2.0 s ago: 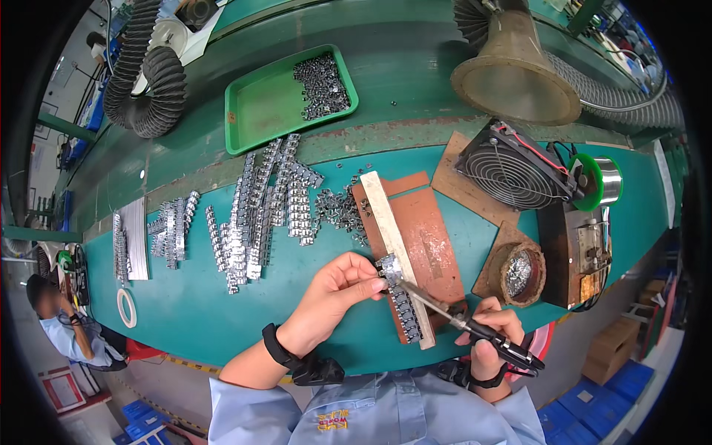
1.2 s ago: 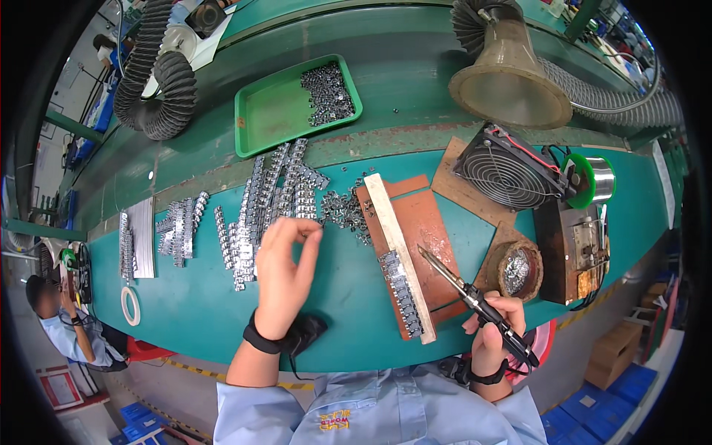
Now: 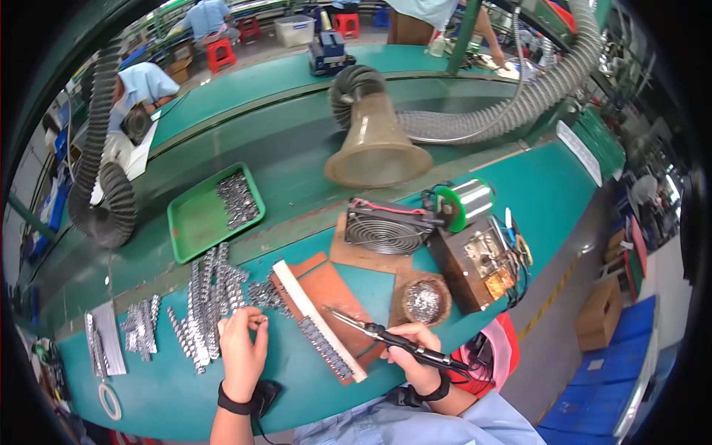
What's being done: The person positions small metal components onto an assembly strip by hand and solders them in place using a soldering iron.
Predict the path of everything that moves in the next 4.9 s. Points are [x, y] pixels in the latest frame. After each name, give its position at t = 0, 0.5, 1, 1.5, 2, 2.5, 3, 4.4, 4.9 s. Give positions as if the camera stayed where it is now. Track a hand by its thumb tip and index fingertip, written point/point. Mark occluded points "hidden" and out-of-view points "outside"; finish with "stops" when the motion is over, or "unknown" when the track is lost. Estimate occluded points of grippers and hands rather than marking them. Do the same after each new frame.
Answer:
black soldering iron: [392, 338] [397, 343] [399, 342] [399, 343] [398, 343] [396, 344] [391, 359] stops
small metal component: [288, 330] [310, 342] [316, 344] [318, 345] stops
left hand: [267, 325]/[265, 321] [299, 347]/[302, 343] [309, 350]/[313, 342] [310, 352]/[313, 346] [314, 351]/[310, 343] [316, 347]/[309, 337] stops
right hand: [392, 348]/[395, 332] [398, 356]/[400, 337] [403, 363]/[407, 338] [404, 361]/[408, 339] [403, 365]/[407, 340] [405, 366]/[409, 341] [400, 377]/[403, 355] stops

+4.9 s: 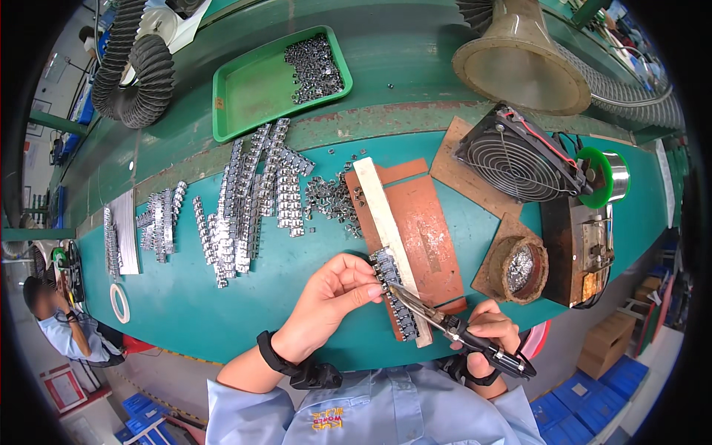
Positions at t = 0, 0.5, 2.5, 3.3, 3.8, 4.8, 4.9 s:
black soldering iron: [459, 330] [477, 325] [489, 307] [488, 304] [486, 305] [479, 318] [480, 321]
bunch of short metal strips: [160, 220] [160, 220] [160, 220] [172, 212] [163, 212] [222, 37] [222, 37]
right hand: [471, 359]/[478, 328] [483, 360]/[495, 326] [479, 331]/[502, 310] [480, 328]/[499, 304] [479, 328]/[497, 307] [468, 332]/[489, 320] [469, 338]/[489, 322]

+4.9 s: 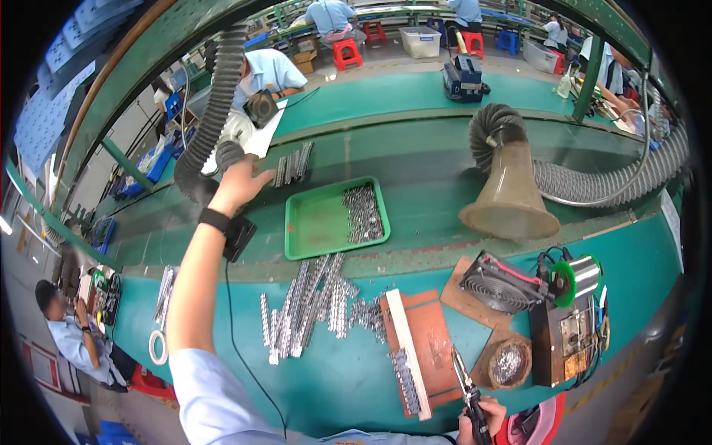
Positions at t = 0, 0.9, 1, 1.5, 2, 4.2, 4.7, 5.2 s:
black soldering iron: [473, 403] [473, 399] [472, 399] [471, 399] [467, 402] [446, 419] stops
small metal component: hidden [389, 352] [386, 355] [395, 380] [396, 384] hidden [401, 383] [401, 383]
left hand: [270, 172]/[249, 160] [383, 357]/[383, 351] [380, 360]/[379, 354] [388, 384]/[389, 378] [391, 383]/[387, 376] unknown
right hand: [463, 416]/[480, 404] [460, 420]/[483, 402] [458, 421]/[483, 402] [456, 421]/[482, 404] [450, 425]/[478, 408] [442, 440]/[461, 420] stops

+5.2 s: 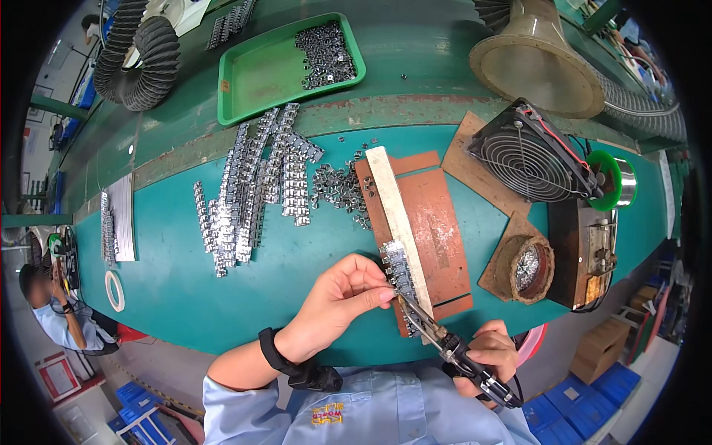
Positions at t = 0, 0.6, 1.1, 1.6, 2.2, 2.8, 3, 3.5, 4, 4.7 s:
black soldering iron: [455, 350] [473, 324] [474, 324] [474, 323] [474, 321] [475, 320] [474, 321] [471, 325] [469, 325] [465, 350]
single metal strip: [300, 196] [300, 196] [308, 201] [315, 206] [309, 215] stops
small metal component: hidden hidden hidden hidden [338, 234] [372, 278] [378, 292] [384, 300] [390, 302] [391, 302]
left hand: [387, 293]/[381, 281] [386, 291]/[381, 278] [312, 209]/[310, 194] [308, 238]/[309, 227] [336, 241]/[331, 231] [365, 282]/[366, 269] [372, 302]/[373, 291] [379, 309]/[376, 298] [384, 306]/[377, 296] [384, 303]/[376, 292]
right hand: [449, 377]/[475, 351] [463, 361]/[490, 332] [462, 361]/[489, 332] [461, 356]/[487, 330] [461, 351]/[487, 326] [460, 346]/[485, 325] [460, 349]/[486, 327] [455, 351]/[485, 332] [451, 359]/[484, 334] [457, 376]/[483, 354]

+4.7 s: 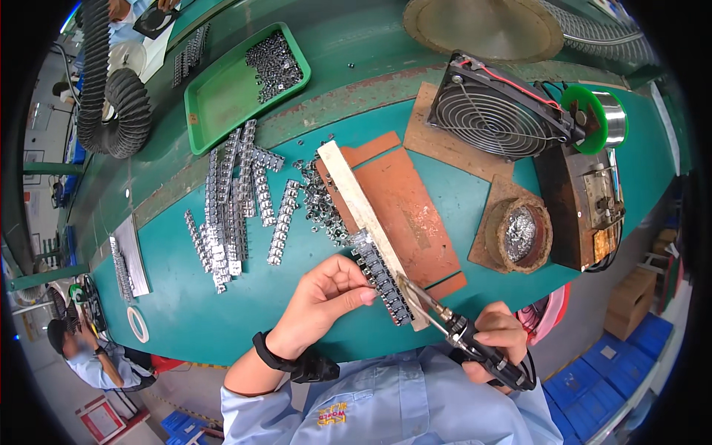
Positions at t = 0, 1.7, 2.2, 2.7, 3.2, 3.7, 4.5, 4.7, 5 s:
black soldering iron: [463, 333] hidden [456, 340] [461, 334] [474, 297] stops
small metal component: hidden hidden hidden hidden hidden hidden [325, 238] [331, 252] [348, 294]
left hand: [370, 294]/[360, 285] [372, 292]/[363, 276] [372, 291]/[363, 275] [372, 291]/[363, 275] [370, 290]/[361, 276] [318, 252]/[310, 244] [320, 249]/[320, 240] [323, 261]/[329, 252] [339, 296]/[344, 287]

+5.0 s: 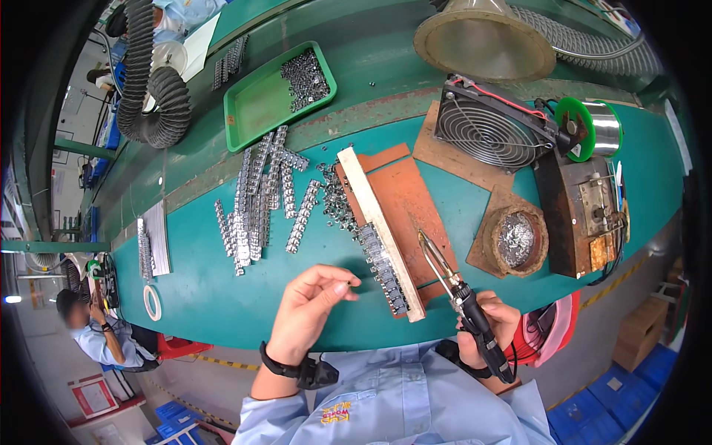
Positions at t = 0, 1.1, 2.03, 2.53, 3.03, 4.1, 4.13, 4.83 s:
black soldering iron: [465, 300] [471, 310] [454, 336] [456, 338] [452, 340] [468, 297] stops
small metal component: [350, 283] [383, 291] [386, 288] [385, 289] hidden hidden hidden hidden
small metal component: hidden hidden hidden hidden hidden [327, 227] [327, 226] [384, 299]
left hand: [342, 284]/[348, 277] [377, 287]/[371, 275] stops
right hand: [455, 337]/[487, 303] [466, 347]/[494, 311] [451, 367]/[471, 335] [454, 368]/[473, 338] [451, 369]/[469, 341] [460, 329]/[484, 300] stops

